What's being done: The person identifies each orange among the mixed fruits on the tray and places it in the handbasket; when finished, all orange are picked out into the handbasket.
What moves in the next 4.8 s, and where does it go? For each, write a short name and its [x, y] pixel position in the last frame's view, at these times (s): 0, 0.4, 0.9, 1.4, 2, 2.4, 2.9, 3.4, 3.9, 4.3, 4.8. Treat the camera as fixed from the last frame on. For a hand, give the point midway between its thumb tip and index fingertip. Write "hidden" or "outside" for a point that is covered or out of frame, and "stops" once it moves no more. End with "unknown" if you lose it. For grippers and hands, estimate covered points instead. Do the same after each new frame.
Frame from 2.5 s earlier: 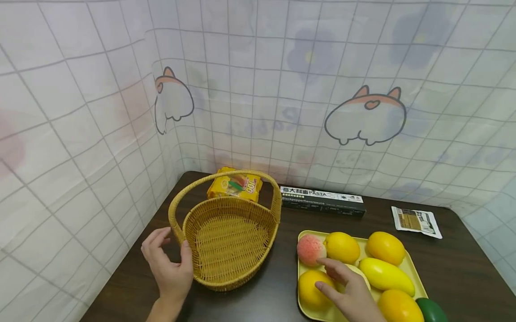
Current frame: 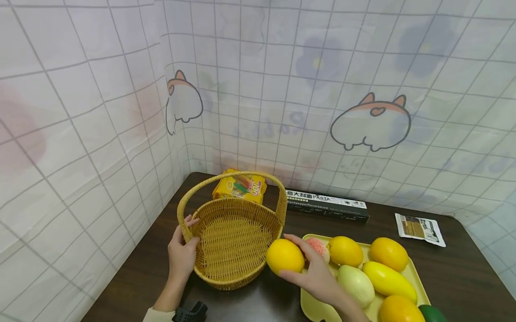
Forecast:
orange: [285, 257] [264, 248] [246, 244] [234, 245] [225, 247] [221, 250] [216, 259] [218, 261] [229, 257] stops
right hand: [281, 248] [261, 239] [243, 235] [230, 237] [222, 239] [217, 242] [218, 246] [218, 245] [235, 238] [252, 237] [274, 231]

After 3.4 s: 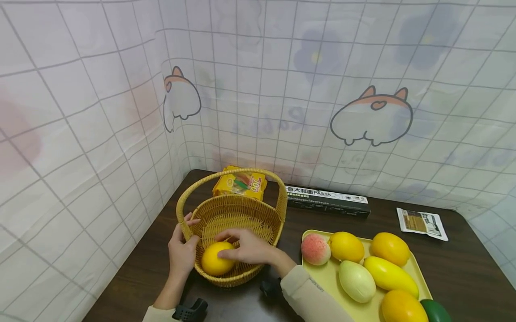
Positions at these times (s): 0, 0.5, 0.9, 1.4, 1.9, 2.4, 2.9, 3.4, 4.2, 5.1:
orange: [218, 259] [230, 253] stops
orange: [347, 248] [347, 248] [347, 248] [347, 248] [347, 248] [347, 248] [347, 248] [345, 245] [344, 244] [347, 228]
right hand: [218, 242] [235, 236] [252, 235] [274, 229] [311, 219] [335, 216] [336, 224] [335, 234] [334, 236] [340, 216]

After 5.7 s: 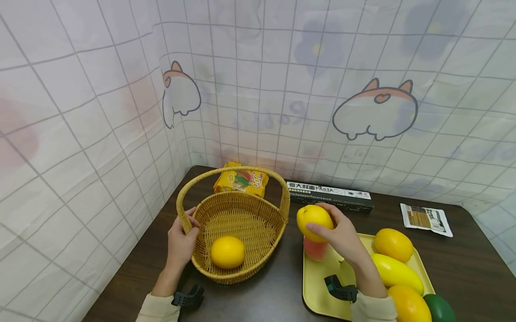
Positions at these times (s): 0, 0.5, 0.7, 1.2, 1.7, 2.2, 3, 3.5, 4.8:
orange: [315, 223] [288, 227] [280, 229] [270, 230] [262, 233] [255, 241] stops
right hand: [310, 211] [283, 217] [276, 219] [266, 222] [256, 226] [257, 232] [263, 227] [283, 220] [330, 208]

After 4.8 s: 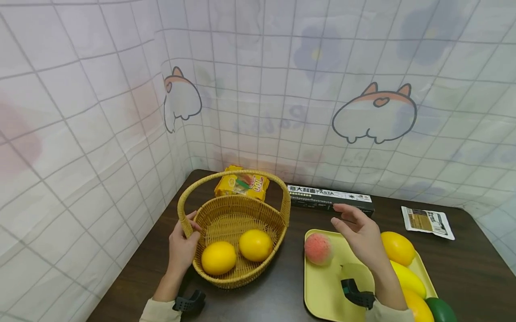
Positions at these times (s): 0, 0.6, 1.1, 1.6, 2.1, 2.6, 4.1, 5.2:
orange: [397, 248] [397, 248] [397, 248] [397, 248] [397, 248] [393, 249] [383, 221] [332, 226]
right hand: [331, 211] [357, 218] [391, 223] [400, 228] [398, 239] [389, 238] [372, 216] [324, 220]

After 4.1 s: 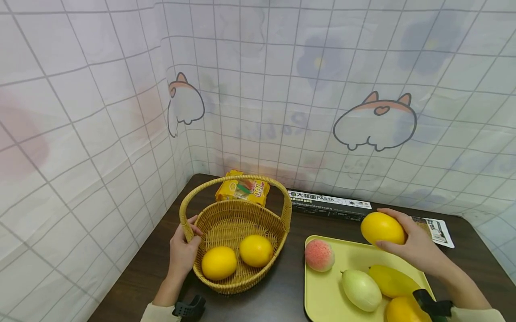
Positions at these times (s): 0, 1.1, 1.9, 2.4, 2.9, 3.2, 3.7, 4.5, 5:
orange: [383, 230] [333, 235] [304, 229] [294, 225] [293, 226] [280, 234] [259, 245] [247, 251] [246, 253]
right hand: [372, 222] [324, 226] [298, 222] [289, 219] [288, 219] [275, 227] [256, 236] [242, 244] [240, 248]

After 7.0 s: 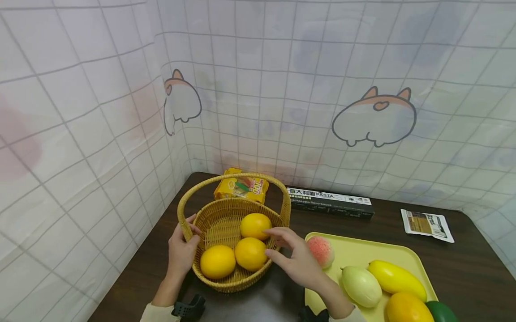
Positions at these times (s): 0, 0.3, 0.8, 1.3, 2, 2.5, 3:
right hand: [265, 238] [281, 244] [314, 256] [361, 261] [409, 271] [406, 286] [400, 300]

